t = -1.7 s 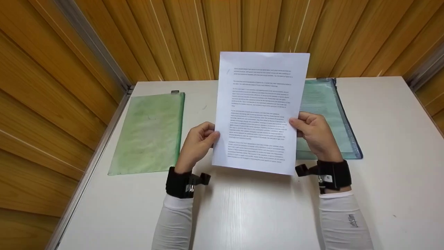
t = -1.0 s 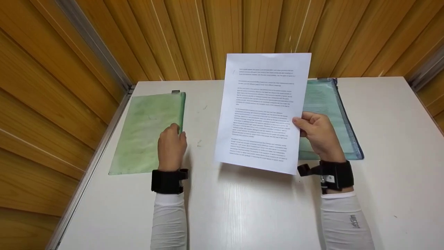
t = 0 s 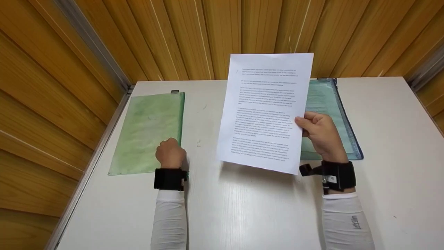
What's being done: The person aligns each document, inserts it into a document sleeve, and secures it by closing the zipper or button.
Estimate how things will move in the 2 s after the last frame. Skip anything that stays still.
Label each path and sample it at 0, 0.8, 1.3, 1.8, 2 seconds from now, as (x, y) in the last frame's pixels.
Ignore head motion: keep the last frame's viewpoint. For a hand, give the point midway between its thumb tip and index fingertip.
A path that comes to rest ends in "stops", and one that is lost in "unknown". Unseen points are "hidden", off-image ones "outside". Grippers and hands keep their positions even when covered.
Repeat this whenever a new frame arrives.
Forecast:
green zippered document sleeve: (149, 132) (151, 134) (159, 137) (172, 142) hidden

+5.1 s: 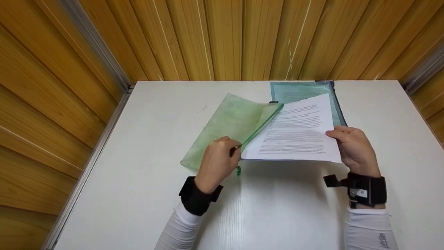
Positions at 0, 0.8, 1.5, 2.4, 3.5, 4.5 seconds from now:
stack of printed white papers: (294, 131) (295, 130) (293, 132) (284, 138) (277, 143) (271, 144)
green zippered document sleeve: (230, 133) (232, 134) (232, 135) (231, 140) (231, 143) (239, 143)
left hand: (242, 150) (251, 164) (248, 165) (253, 168) (259, 167) (261, 170)
right hand: (325, 131) (328, 130) (325, 130) (311, 139) (303, 145) (299, 146)

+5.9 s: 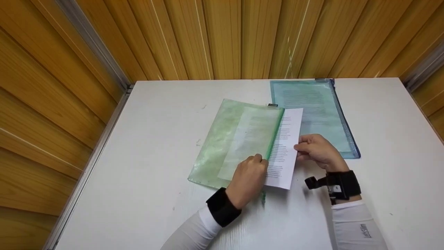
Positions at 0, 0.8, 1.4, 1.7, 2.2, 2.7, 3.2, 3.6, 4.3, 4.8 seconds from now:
stack of printed white papers: (261, 144) (254, 144) (248, 144) (247, 143) (244, 143) (243, 143) (243, 144) (242, 143) stops
left hand: (266, 167) (267, 167) (267, 169) (267, 168) (267, 169) (268, 166) (267, 164) (265, 161) (262, 157) (262, 153)
right hand: (294, 149) (288, 155) (284, 157) (283, 160) (279, 163) (278, 163) (277, 162) (275, 162) (266, 176) (264, 175)

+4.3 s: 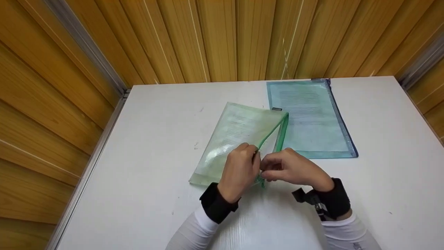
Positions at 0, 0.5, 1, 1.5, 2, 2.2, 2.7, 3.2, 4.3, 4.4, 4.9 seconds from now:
left hand: (260, 159) (259, 155) (260, 155) (265, 172) (258, 169) (257, 168) (260, 165) stops
right hand: (265, 178) (262, 178) (265, 172) (268, 167) (269, 166) (270, 165) (271, 165) (273, 164) (273, 161) stops

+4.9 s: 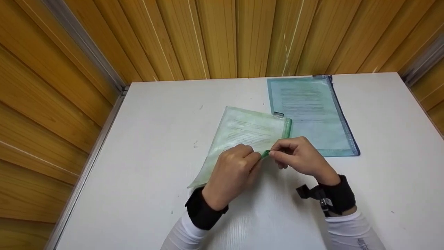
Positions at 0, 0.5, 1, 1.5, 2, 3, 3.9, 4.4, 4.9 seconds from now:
left hand: (261, 163) (261, 163) (262, 163) (263, 163) (262, 163) (264, 169) (264, 172) stops
right hand: (275, 158) (276, 156) (277, 156) (278, 154) (280, 152) (284, 149) stops

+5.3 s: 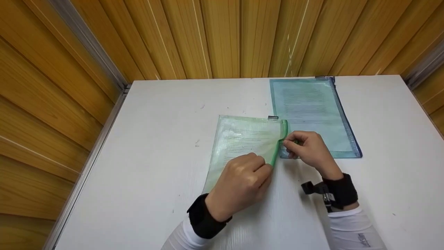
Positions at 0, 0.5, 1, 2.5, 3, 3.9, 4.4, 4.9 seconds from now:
left hand: (268, 175) (267, 172) (267, 175) (263, 173) (262, 174) (261, 172) (260, 170) (257, 169)

